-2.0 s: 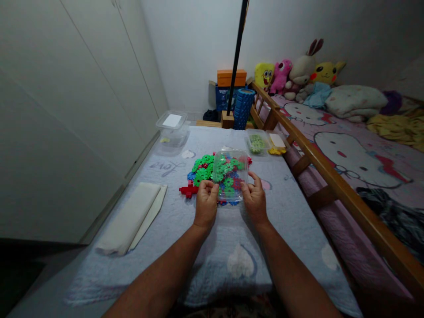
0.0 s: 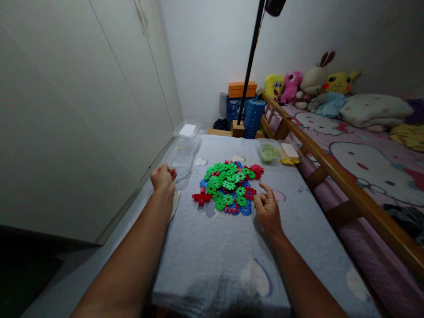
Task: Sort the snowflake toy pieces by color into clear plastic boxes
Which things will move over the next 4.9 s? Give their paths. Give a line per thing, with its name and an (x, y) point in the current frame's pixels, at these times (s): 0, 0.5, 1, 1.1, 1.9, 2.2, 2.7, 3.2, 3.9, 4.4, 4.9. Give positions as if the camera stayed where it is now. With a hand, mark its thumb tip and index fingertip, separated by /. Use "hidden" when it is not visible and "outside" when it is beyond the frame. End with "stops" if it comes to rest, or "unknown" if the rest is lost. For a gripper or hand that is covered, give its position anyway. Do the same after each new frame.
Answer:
clear plastic tub: (269, 153) (269, 153) (269, 153) (269, 153) (269, 153) (269, 150) (269, 157) (275, 182) (276, 188) (272, 198) (272, 199)
plain clear plastic lid: (270, 148) (270, 148) (270, 148) (270, 148) (270, 148) (270, 147) (270, 153) (276, 177) (277, 185) (272, 194) (273, 195)
lime green snowflake pieces: (269, 154) (269, 154) (269, 154) (269, 154) (269, 154) (268, 151) (267, 156) (274, 179) (274, 189) (269, 200) (269, 201)
left hand: (166, 164)/(165, 167) (166, 164)/(165, 168) (174, 168)/(168, 170) (173, 168)/(167, 169) (216, 185)/(214, 180) (213, 185)/(208, 180) (224, 195)/(220, 182) (239, 200)/(234, 185) (262, 216)/(262, 200) (269, 219)/(259, 195) (267, 215)/(256, 191)
right hand: (255, 196)/(257, 186) (255, 196)/(257, 186) (255, 197)/(258, 186) (255, 196)/(257, 186) (268, 172)/(266, 166) (265, 162)/(264, 156) (266, 166)/(264, 165) (272, 195)/(268, 192) (278, 175)/(280, 170) (272, 177)/(271, 174) (276, 175)/(273, 168)

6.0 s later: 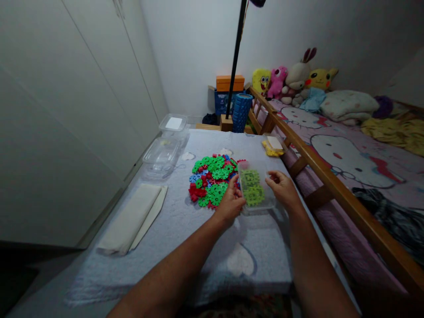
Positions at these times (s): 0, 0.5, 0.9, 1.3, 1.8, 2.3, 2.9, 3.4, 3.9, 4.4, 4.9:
clear plastic tub: (256, 189) (254, 185) (254, 185) (254, 183) (252, 184) (250, 186) (199, 169) (213, 165) (221, 165) (208, 153) (231, 166)
plain clear plastic lid: (256, 184) (255, 181) (257, 179) (264, 175) (270, 172) (268, 177) (263, 179) (261, 180) (260, 180) (260, 180) (258, 183)
lime green snowflake pieces: (252, 188) (250, 185) (251, 184) (251, 184) (249, 183) (248, 187) (201, 168) (219, 167) (228, 175) (214, 173) (214, 173)
left hand: (247, 202)/(239, 176) (247, 200)/(239, 175) (245, 187)/(248, 187) (242, 183)/(247, 185) (241, 187)/(240, 183) (236, 194)/(237, 186) (192, 173)/(195, 162) (216, 171)/(219, 169) (223, 176)/(227, 174) (207, 164)/(215, 160) (217, 178)/(220, 166)
right hand: (265, 178)/(266, 173) (268, 176)/(267, 169) (273, 175)/(273, 168) (277, 175)/(279, 169) (281, 174)/(284, 169) (277, 177)/(278, 175) (274, 178)/(274, 177) (273, 179)/(272, 177) stops

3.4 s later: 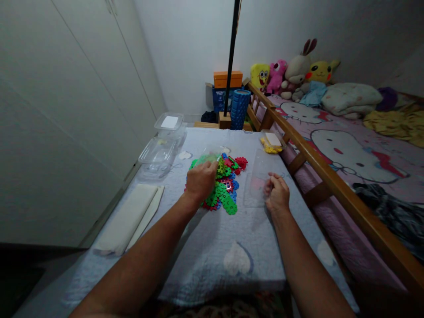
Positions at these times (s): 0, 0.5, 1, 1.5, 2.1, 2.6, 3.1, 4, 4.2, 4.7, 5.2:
clear plastic tub: (209, 163) (217, 164) (203, 152) (226, 164) (242, 184) (240, 182) (229, 172) (197, 151) (159, 138) (153, 145) hidden
plain clear plastic lid: (258, 178) (258, 178) (258, 178) (255, 181) (244, 182) (242, 181) (229, 170) (197, 147) (158, 134) (152, 140) hidden
lime green snowflake pieces: (215, 165) (224, 173) (209, 171) stops
left hand: (211, 169)/(215, 168) (219, 174)/(224, 173) (202, 163)/(211, 159) (212, 176)/(216, 164) (230, 185)/(232, 184) (234, 191)/(228, 183) (222, 184)/(215, 177) (186, 165)/(177, 162) (145, 152)/(137, 151) (133, 150)/(130, 147) unknown
right hand: (270, 176)/(270, 175) (270, 177)/(270, 175) (269, 177)/(269, 175) (267, 176)/(267, 173) (257, 177)/(257, 176) (254, 177)/(257, 174) (241, 185)/(244, 176) (247, 182)/(247, 174) (245, 184)/(245, 176) stops

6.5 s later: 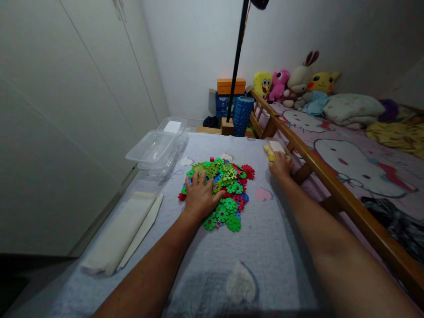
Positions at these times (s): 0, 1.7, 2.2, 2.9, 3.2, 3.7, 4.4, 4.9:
lime green snowflake pieces: (216, 174) (213, 188) stops
small clear plastic tub: (275, 154) (266, 197) (263, 201) (263, 202) (264, 203) (265, 203) (265, 207) (265, 211)
clear lid with white label: (277, 148) (267, 192) (265, 195) (267, 193) (271, 191) (268, 191) (277, 183) (269, 188)
yellow snowflake pieces: (270, 155) (265, 207) (261, 211) (261, 211) (261, 210) (263, 210) (266, 209) (266, 213)
green, red and blue snowflake pile: (221, 196) (219, 220) stops
left hand: (223, 192)/(216, 181) (260, 208)/(255, 193) (255, 211)/(249, 190) (257, 213)/(251, 190) (256, 212)/(249, 190) (254, 210)/(253, 196) (255, 209)/(247, 195) (251, 208)/(246, 210)

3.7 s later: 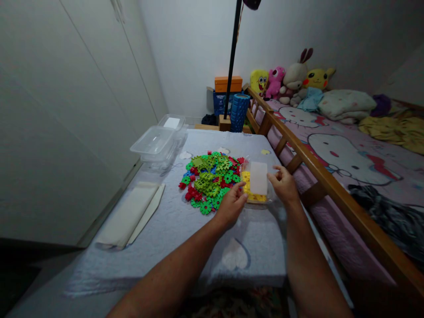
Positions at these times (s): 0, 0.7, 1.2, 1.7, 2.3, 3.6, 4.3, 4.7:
small clear plastic tub: (255, 186) (254, 189) (253, 191) (220, 168) (206, 162) (221, 163) (219, 157) (225, 173)
clear lid with white label: (258, 178) (266, 170) (260, 175) (258, 173) (253, 176) (258, 174) (250, 162) (231, 172)
yellow snowflake pieces: (252, 192) (254, 190) (253, 191) (220, 170) (210, 172) (218, 183) stops
left hand: (247, 195)/(246, 184) (248, 195)/(241, 183) (244, 192)/(239, 195) (211, 175)/(204, 177) (200, 171)/(200, 170) (217, 184)/(221, 185) (214, 170)/(206, 171) (213, 177)/(209, 182)
right hand: (268, 173)/(270, 168) (274, 174)/(276, 172) (271, 176)/(271, 174) (268, 175)/(267, 173) (264, 177)/(264, 174) (270, 176)/(271, 174) (259, 168)/(259, 165) (241, 173)/(241, 170)

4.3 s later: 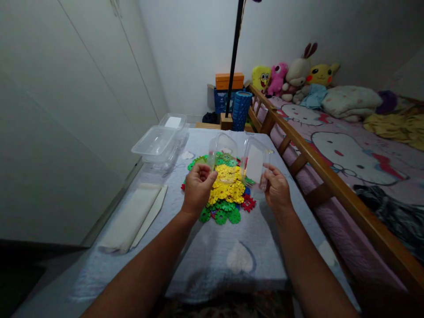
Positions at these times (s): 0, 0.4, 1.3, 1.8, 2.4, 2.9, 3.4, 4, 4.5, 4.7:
small clear plastic tub: (223, 158) (230, 175) (229, 175) (229, 174) (230, 173) (228, 168) (199, 156) (200, 136) stops
clear lid with white label: (254, 163) (235, 173) (229, 171) (229, 170) (229, 170) (228, 165) (198, 154) (200, 134) stops
left hand: (218, 172)/(210, 172) (218, 179)/(213, 184) (218, 182)/(210, 184) (219, 182)/(211, 185) (220, 183)/(212, 187) (219, 183)/(209, 189) (187, 170)/(179, 177) (192, 144)/(188, 148) (194, 139)/(189, 143) (194, 139)/(191, 141)
right hand: (264, 169)/(264, 166) (246, 174)/(246, 171) unknown

